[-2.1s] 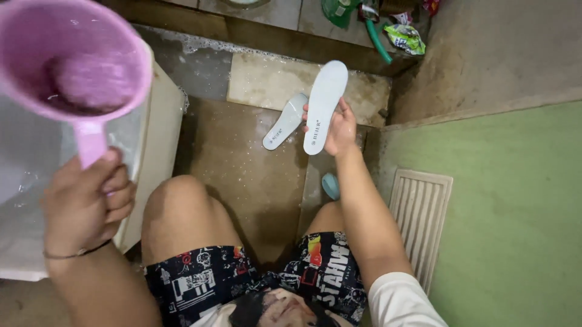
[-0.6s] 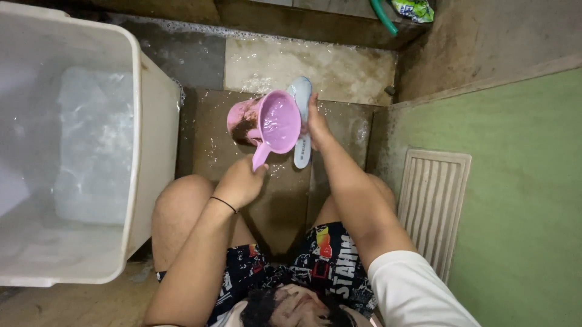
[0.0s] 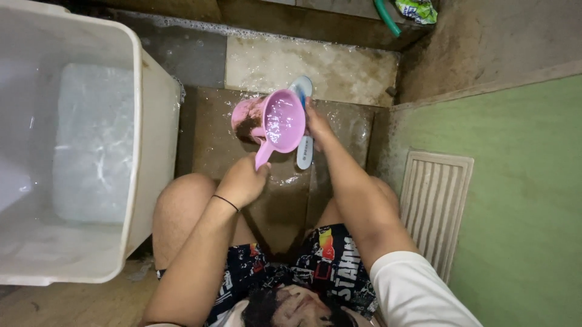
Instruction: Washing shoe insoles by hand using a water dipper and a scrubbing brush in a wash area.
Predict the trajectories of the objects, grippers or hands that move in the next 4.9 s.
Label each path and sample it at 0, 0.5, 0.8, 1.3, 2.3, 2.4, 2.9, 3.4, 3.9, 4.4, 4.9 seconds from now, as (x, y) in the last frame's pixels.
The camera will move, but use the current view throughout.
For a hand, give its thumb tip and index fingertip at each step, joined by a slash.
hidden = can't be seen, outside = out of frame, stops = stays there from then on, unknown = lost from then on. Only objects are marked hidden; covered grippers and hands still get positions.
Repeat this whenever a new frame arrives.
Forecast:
pink plastic water dipper: (273, 122) (263, 115) (264, 116) (272, 118) (273, 110) (272, 110) (268, 105) (273, 105) (275, 97) (278, 94) (280, 93)
pale insole with blue underside: (306, 123) (301, 132) (303, 136) (311, 152) (302, 146) (304, 146) (301, 130) (317, 102) (318, 93) (322, 82) (309, 75)
left hand: (269, 165)/(262, 163) (259, 159)/(253, 157) (260, 158)/(253, 155) (270, 165)/(262, 163) (272, 161)/(266, 161) (271, 160)/(264, 162) (268, 157)/(259, 157) (268, 156)/(260, 154) (270, 155)/(262, 154) (273, 149)/(264, 147) (273, 151)/(266, 155)
right hand: (306, 97)/(296, 118) (299, 108)/(305, 101) (300, 92)/(297, 100) (304, 103)/(298, 121) (305, 94)/(291, 108) (305, 94)/(294, 109) (299, 120)/(313, 99) (311, 94)/(318, 89) (301, 102)/(307, 88) (315, 85)/(306, 92) (313, 89)/(298, 105)

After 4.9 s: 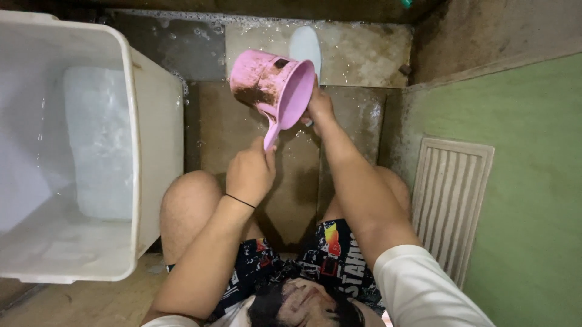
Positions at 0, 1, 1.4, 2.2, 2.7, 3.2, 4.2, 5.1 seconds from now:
pink plastic water dipper: (274, 86) (285, 75) (289, 66) (180, 46) (65, 183) (72, 162) (316, 138) (316, 138)
pale insole with blue underside: (310, 62) (306, 48) (307, 55) (307, 71) (303, 86) (306, 85) (376, 47) (368, 59)
left hand: (270, 148)/(265, 152) (275, 150)/(271, 149) (275, 147)/(273, 132) (210, 137)/(207, 126) (113, 195)/(110, 194) (97, 174)/(103, 184) (308, 157)/(294, 149) (91, 106)/(101, 100)
right hand: (315, 76)/(301, 95) (310, 91)/(303, 94) (312, 85)/(303, 92) (310, 75)/(309, 97) (290, 95)/(302, 101) (292, 95)/(302, 99) (358, 54)/(358, 60) (356, 72)/(356, 72)

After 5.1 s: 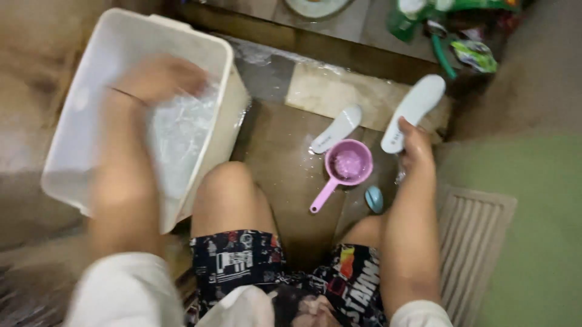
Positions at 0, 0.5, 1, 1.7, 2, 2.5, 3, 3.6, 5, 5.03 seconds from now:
pale insole with blue underside: (413, 111) (420, 124) (390, 119) (337, 132) (310, 145) (324, 140) (329, 135) (333, 131) (308, 125) (310, 125)
right hand: (400, 119)/(400, 120) (401, 127)/(408, 135) (376, 134)/(380, 137) (346, 150)/(345, 148) (347, 156)/(347, 162) (347, 147)/(347, 155) (335, 140)/(331, 147) (346, 106)/(326, 116) (346, 149)/(345, 158) (344, 147)/(341, 156)

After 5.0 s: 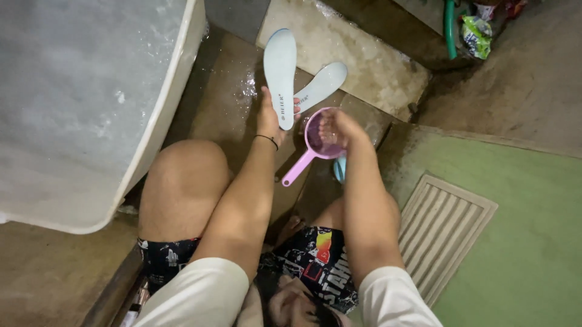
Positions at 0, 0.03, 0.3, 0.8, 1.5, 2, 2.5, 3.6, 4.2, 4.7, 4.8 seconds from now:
pale insole with blue underside: (281, 78) (283, 78) (288, 86) (286, 91) (285, 88) (303, 93) (262, 70) (271, 89) (289, 83) stops
left hand: (266, 89)/(288, 93) (266, 89)/(290, 93) (271, 92)/(290, 103) (276, 96)/(286, 101) (274, 93)/(291, 100) (287, 97)/(304, 104) (258, 97)/(259, 111) (272, 117)/(271, 131) (277, 97)/(287, 117) (285, 102)/(290, 120) (280, 100)/(286, 122)
right hand: (321, 113)/(318, 124) (321, 112)/(317, 123) (310, 107)/(304, 116) (317, 108)/(307, 116) (313, 121)/(310, 128) (321, 72)/(317, 82) (265, 54)/(247, 79) (275, 58)/(271, 79) (312, 39)/(281, 58) (300, 49)/(292, 73) (298, 44)/(284, 69)

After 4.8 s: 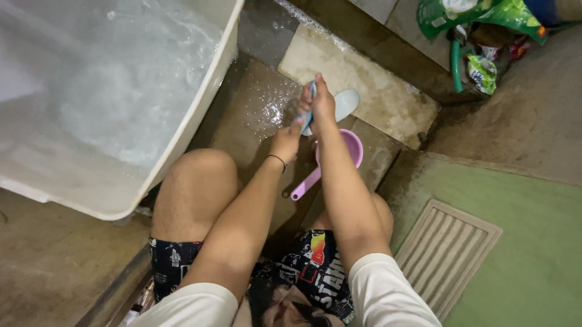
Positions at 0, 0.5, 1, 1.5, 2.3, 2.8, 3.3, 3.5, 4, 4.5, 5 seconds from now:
pale insole with blue underside: (309, 107) (289, 100) (300, 109) (295, 113) (290, 101) (299, 114) (311, 106) (308, 100) (335, 117) (323, 105) (306, 111)
left hand: (299, 120)/(303, 141) (280, 105)/(300, 115) (301, 119)/(310, 126) (295, 122)/(292, 118) (287, 110)/(289, 111) (305, 126)/(299, 121) (307, 124)/(306, 122) (303, 119)/(303, 119) (333, 132)/(332, 124) (321, 141)/(322, 155) (312, 147)/(321, 156)
right hand: (319, 72)/(305, 93) (325, 138)/(324, 146) (324, 136)/(320, 143) (325, 128)/(312, 133) (321, 126)/(309, 129) (337, 147)/(332, 151) (345, 126)/(341, 131) (345, 131)/(339, 135) (346, 110)/(340, 121) (342, 89)/(314, 104) (305, 94)/(302, 105)

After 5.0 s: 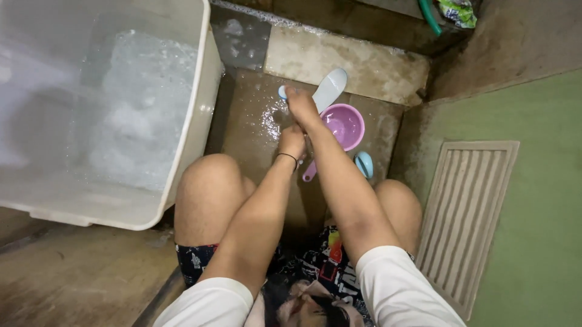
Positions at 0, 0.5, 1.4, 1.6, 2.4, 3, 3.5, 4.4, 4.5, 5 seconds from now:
pale insole with blue underside: (287, 100) (318, 109) (300, 111) (306, 111) (290, 124) (279, 113) (275, 97) (279, 107) (278, 108) (290, 105)
left hand: (300, 130)/(312, 138) (322, 132)/(324, 139) (285, 118)/(306, 143) (292, 117)/(309, 142) (285, 122)/(299, 141) (278, 122)/(288, 131) (274, 106)/(292, 108) (287, 114)/(294, 117) (289, 112)/(294, 116) (275, 107)/(303, 112)
right hand: (281, 85)/(285, 98) (331, 62)/(312, 68) (323, 58)/(294, 74) (316, 61)/(292, 76) (288, 71)/(286, 93) (284, 80)/(284, 81) (329, 129)/(331, 134) (331, 116)/(324, 127) (321, 115)/(314, 126) (332, 124)/(332, 132)

